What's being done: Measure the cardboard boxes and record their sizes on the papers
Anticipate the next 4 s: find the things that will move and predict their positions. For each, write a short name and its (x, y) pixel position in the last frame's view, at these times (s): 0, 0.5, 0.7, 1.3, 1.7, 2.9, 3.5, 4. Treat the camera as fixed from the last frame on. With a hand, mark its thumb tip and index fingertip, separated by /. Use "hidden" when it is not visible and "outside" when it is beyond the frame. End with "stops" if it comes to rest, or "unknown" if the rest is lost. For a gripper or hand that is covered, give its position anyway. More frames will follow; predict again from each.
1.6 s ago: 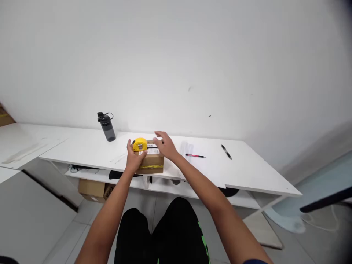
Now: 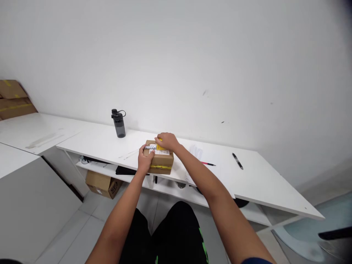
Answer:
yellow tape measure: (159, 144) (158, 140) (160, 138) (152, 137) (158, 143) (184, 164) (176, 149) (177, 146)
left hand: (153, 150)/(146, 145) (153, 149)/(141, 143) (159, 155)/(149, 147) (151, 149)/(148, 145) (154, 150)/(152, 146) (154, 150)/(152, 146) (162, 150)/(172, 142) (165, 150)/(167, 146)
right hand: (156, 138)/(158, 140) (158, 130)/(159, 136) (159, 131)/(162, 132) (150, 135)/(154, 133) (157, 138)/(159, 138) (179, 161)/(184, 161) (173, 150)/(175, 147) (173, 147)/(176, 145)

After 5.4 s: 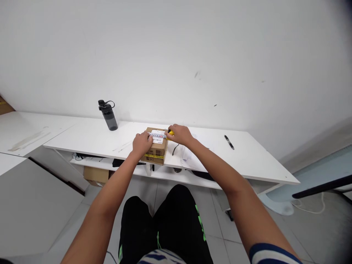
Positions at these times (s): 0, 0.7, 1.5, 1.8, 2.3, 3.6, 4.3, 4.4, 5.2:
yellow tape measure: (171, 133) (172, 134) (172, 134) (172, 134) (173, 134) (173, 133) (173, 134) (172, 134) (188, 157)
left hand: (152, 137)/(151, 137) (151, 136)/(150, 137) (150, 136)/(150, 137) (150, 136)/(151, 137) (150, 136)/(151, 137) (150, 136)/(150, 135) (150, 136)/(151, 134) (150, 136)/(151, 133) (183, 157)/(179, 149)
right hand: (167, 132)/(170, 131) (166, 132)/(170, 132) (167, 132)/(170, 132) (167, 132)/(170, 132) (167, 132)/(170, 132) (167, 132)/(170, 132) (167, 132)/(170, 132) (167, 131)/(170, 132) (197, 143)/(192, 144)

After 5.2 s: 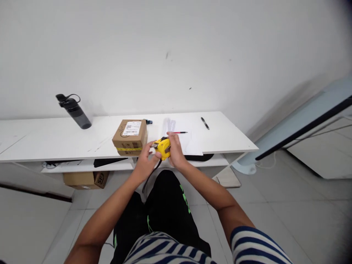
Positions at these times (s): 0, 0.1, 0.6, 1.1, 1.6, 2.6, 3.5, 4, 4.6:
yellow tape measure: (163, 147) (160, 151) (165, 152) (165, 154) (165, 155) (165, 155) (164, 155) (164, 157) (136, 135)
red and black pen: (178, 133) (178, 133) (177, 129) (181, 140) (178, 139) (178, 138) (178, 138) (172, 140) (159, 141)
left hand: (156, 149)/(154, 141) (165, 153)/(161, 146) (169, 152)/(167, 147) (168, 155)/(167, 148) (167, 155)/(167, 148) (168, 156)/(167, 147) (167, 156)/(167, 148) (169, 160)/(166, 152) (125, 142)/(127, 126)
right hand: (169, 132)/(166, 133) (170, 137)/(166, 136) (183, 130)/(182, 130) (171, 134)/(171, 140) (169, 139)/(174, 144) (170, 139)/(175, 144) (170, 139)/(175, 144) (173, 139)/(173, 133) (137, 141)/(141, 127)

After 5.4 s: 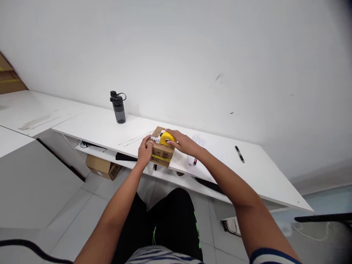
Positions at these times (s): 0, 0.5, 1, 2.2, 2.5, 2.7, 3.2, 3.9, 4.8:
small cardboard box with yellow tape: (162, 147) (162, 144) (163, 149) (165, 147) (165, 148) (164, 151) (165, 150) (156, 141) (150, 146)
yellow tape measure: (167, 138) (190, 143) (170, 131) (197, 143) (182, 138) (164, 136) (166, 132) (165, 128) (147, 134)
left hand: (151, 142)/(151, 136) (151, 139)/(148, 134) (154, 133)/(155, 134) (155, 143)/(156, 136) stops
right hand: (168, 142)/(164, 130) (191, 147)/(189, 133) (169, 136)/(171, 121) (200, 147)/(194, 135) (185, 143)/(180, 130) (167, 139)/(163, 127) (168, 135)/(166, 123) (166, 130)/(169, 119) (150, 137)/(144, 126)

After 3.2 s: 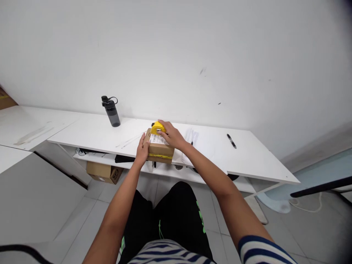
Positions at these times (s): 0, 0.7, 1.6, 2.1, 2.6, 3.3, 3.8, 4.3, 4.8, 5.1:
small cardboard box with yellow tape: (160, 147) (150, 139) (146, 144) (149, 142) (161, 143) (161, 134) stops
yellow tape measure: (158, 128) (156, 125) (140, 133) (173, 132) (156, 126) (217, 150) (186, 158) (186, 163) stops
red and black pen: (192, 144) (192, 144) (192, 144) (192, 144) (192, 144) (192, 144) (192, 144) (199, 142) (204, 148) (201, 148)
right hand: (160, 131)/(157, 120) (157, 127)/(159, 116) (143, 135)/(137, 126) (176, 136)/(171, 125) (158, 129)/(153, 120) (223, 149)/(218, 149) (200, 147)/(195, 143) (199, 143)/(198, 142) (196, 142)/(196, 151) (193, 145)/(196, 151)

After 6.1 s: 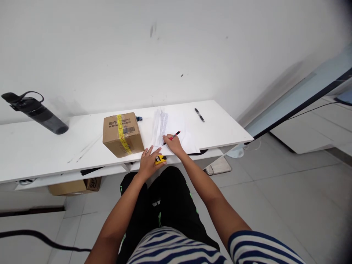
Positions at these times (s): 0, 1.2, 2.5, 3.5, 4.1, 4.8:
yellow tape measure: (160, 159) (160, 160) (148, 168) (187, 184) (108, 127) (144, 113)
red and black pen: (172, 137) (173, 137) (163, 149) stops
stack of white papers: (174, 131) (174, 131) (174, 131) (175, 143) (171, 155) (171, 155)
left hand: (164, 162)/(162, 153) (164, 162)/(162, 154) (152, 170)/(147, 159) (162, 155)/(158, 147) (88, 127)/(101, 136) (89, 126)/(89, 133)
right hand: (163, 136)/(168, 143) (165, 136)/(170, 143) (164, 153)/(160, 144) (186, 186)/(181, 182) (106, 138)/(111, 124) (144, 123)/(139, 106)

